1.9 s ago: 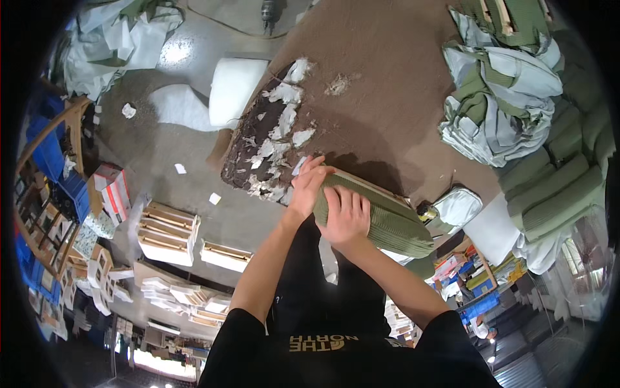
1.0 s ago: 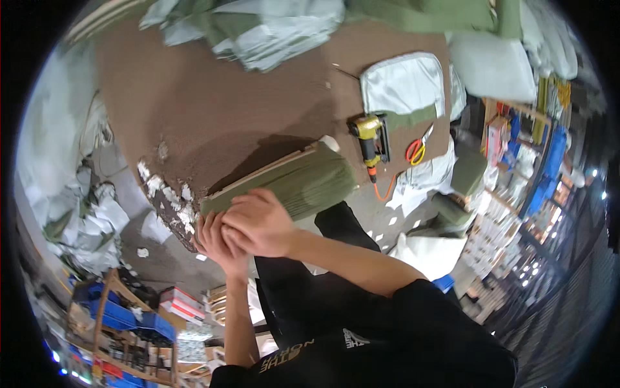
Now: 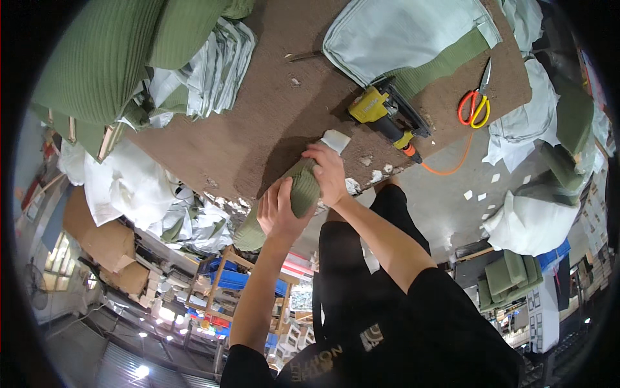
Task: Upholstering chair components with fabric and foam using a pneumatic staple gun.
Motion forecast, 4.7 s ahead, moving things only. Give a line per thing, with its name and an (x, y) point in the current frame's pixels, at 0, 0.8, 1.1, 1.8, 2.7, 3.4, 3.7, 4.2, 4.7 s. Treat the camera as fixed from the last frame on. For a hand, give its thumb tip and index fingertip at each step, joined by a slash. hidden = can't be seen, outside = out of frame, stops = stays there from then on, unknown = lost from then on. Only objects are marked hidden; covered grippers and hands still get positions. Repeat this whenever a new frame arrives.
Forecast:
green fabric-covered wooden chair panel: (289, 196) (297, 215) (310, 218) (317, 208) (339, 228) (319, 218) (318, 225) (321, 227) (322, 230)
left hand: (309, 199)/(288, 176) (330, 229)/(329, 212) (339, 245)/(352, 230) (332, 223)/(334, 204) (335, 234)/(332, 219) (357, 187)/(343, 178) (355, 189)/(338, 187) (357, 191)/(335, 190) (357, 178)/(342, 183)
right hand: (305, 175)/(302, 161) (365, 185)/(354, 181) (375, 188)/(367, 188) (367, 185)/(364, 184) (329, 246)/(335, 221) (351, 198)/(344, 194) (347, 192)/(336, 187) (364, 179)/(358, 180) (365, 170)/(358, 171)

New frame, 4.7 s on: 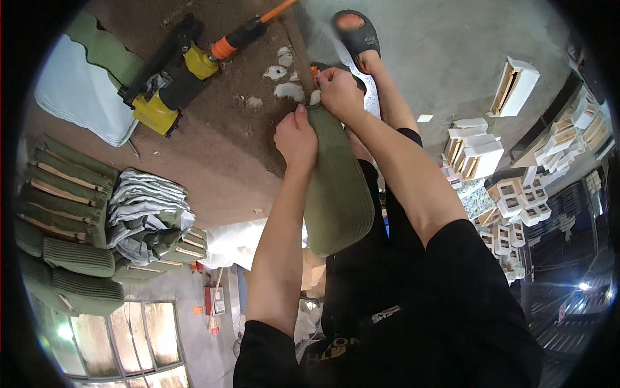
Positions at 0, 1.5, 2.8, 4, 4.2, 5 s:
green fabric-covered wooden chair panel: (336, 189) (343, 210) (320, 219) (311, 224) (308, 221) (332, 227)
left hand: (302, 105)/(304, 123) (379, 147)/(371, 142) (325, 224)/(329, 209) (313, 206)/(313, 194) (309, 202)/(313, 190) (337, 213)/(326, 209)
right hand: (319, 74)/(322, 81) (371, 114)/(371, 116) (304, 226)/(294, 212) (329, 229)/(307, 225) (331, 230)/(306, 225) (321, 217)/(319, 210)

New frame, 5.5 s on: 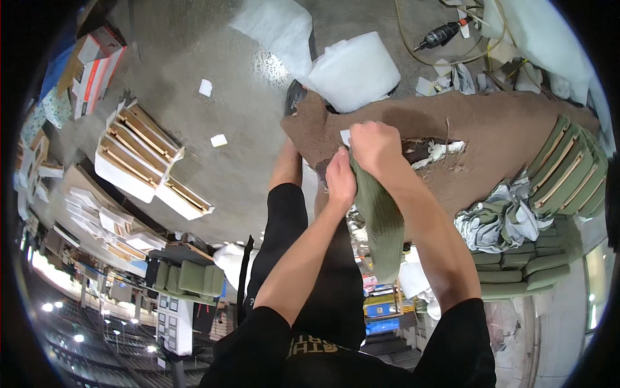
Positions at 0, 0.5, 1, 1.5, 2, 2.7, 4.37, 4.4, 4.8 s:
green fabric-covered wooden chair panel: (380, 209) (382, 208) (384, 203) (375, 187) (384, 212) (375, 231) (417, 252) stops
left hand: (343, 149)/(349, 157) (352, 112)/(357, 128) (360, 111)/(360, 123) (359, 116)/(357, 126) (333, 153)/(333, 149) (368, 181)/(363, 158) (427, 240)/(424, 225) (420, 250)/(425, 234) (405, 271)/(413, 263)
right hand: (352, 140)/(362, 141) (359, 110)/(368, 115) (365, 99)/(371, 102) (367, 219)/(398, 194) (356, 216)/(396, 196) (353, 271)/(380, 257) (406, 272)/(409, 263) (404, 270)/(408, 263) (398, 275)/(397, 274)

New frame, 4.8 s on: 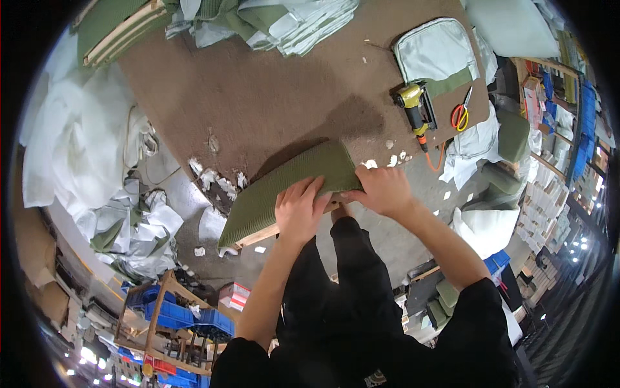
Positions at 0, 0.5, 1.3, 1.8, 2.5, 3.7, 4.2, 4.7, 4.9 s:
green fabric-covered wooden chair panel: (286, 192) (285, 188) (274, 185) (285, 194) (274, 188) (286, 172) (286, 174) (276, 185) (274, 187)
left hand: (324, 196)/(320, 176) (326, 176)/(324, 165) (328, 169)/(321, 158) (334, 183)/(331, 183) (320, 163)/(319, 148) (330, 157)/(293, 156) (333, 160)/(301, 153) (341, 157)/(310, 147) (344, 156)/(311, 147)
right hand: (350, 192)/(367, 178) (348, 174)/(364, 170) (349, 171)/(376, 163) (370, 191)/(387, 199) (369, 182)/(381, 187) (329, 146)/(322, 144) (346, 130)/(345, 126) (405, 114)/(418, 111) (407, 114)/(409, 116)

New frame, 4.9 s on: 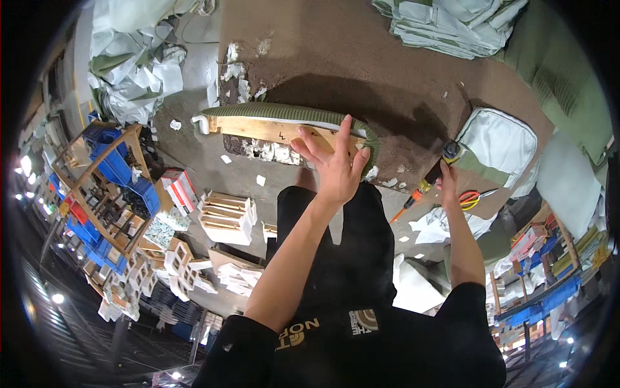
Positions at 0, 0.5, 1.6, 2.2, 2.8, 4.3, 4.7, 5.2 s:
green fabric-covered wooden chair panel: (288, 126) (282, 125) (283, 137) (342, 188) (306, 174) (315, 187) (311, 180) (313, 174)
yellow pneumatic staple gun: (441, 165) (409, 175) (430, 182) (370, 123) (359, 137) stops
left hand: (366, 151)/(346, 121) (369, 156)/(351, 120) (320, 165)/(325, 138) (369, 230)/(374, 222) (302, 204)/(285, 191) (292, 175)/(289, 154) (286, 182)/(281, 184) (288, 161)/(291, 161)
right hand: (436, 161)/(436, 163) (401, 207)/(409, 194) (418, 205)/(426, 203) (371, 142)/(381, 115) (329, 196)/(331, 170) (294, 162)/(286, 154) (293, 162)/(281, 155) (302, 161)/(295, 163)

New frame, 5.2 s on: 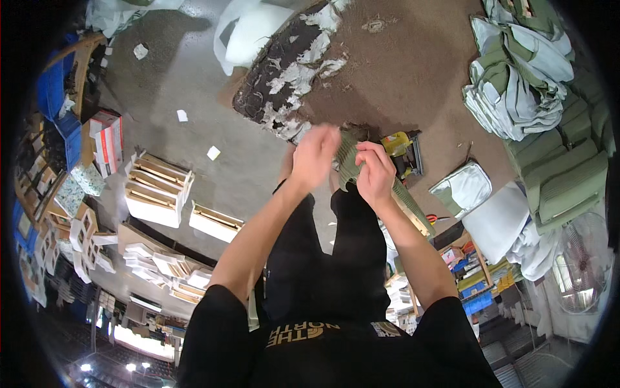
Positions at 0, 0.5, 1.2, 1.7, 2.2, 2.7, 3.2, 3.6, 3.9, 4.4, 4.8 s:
green fabric-covered wooden chair panel: (380, 179) (380, 181) (375, 196) (394, 191) (387, 176) (383, 179) (400, 157) (405, 161) (409, 161) (408, 156) (408, 156)
yellow pneumatic staple gun: (402, 153) (402, 153) (400, 150) (442, 175) (417, 189) (413, 193) (436, 197) (409, 191) (392, 169) (382, 159) (384, 164)
left hand: (343, 153)/(339, 153) (357, 158)/(361, 152) (355, 188)/(353, 166) (382, 160)/(374, 147) (383, 166)/(380, 141) (383, 179)/(382, 141) (362, 176)/(353, 139) (363, 130)/(372, 115) (377, 128)/(371, 122) (381, 125)/(373, 122) (377, 128)/(371, 123)
right hand: (365, 160)/(360, 161) (367, 169)/(362, 167) (387, 160)/(402, 155) (430, 194)/(437, 190) (404, 203)/(406, 197) (403, 210)/(404, 201) (420, 214)/(422, 209) (395, 211)/(401, 199) (386, 190)/(396, 166) (377, 182)/(386, 159) (376, 180)/(388, 165)

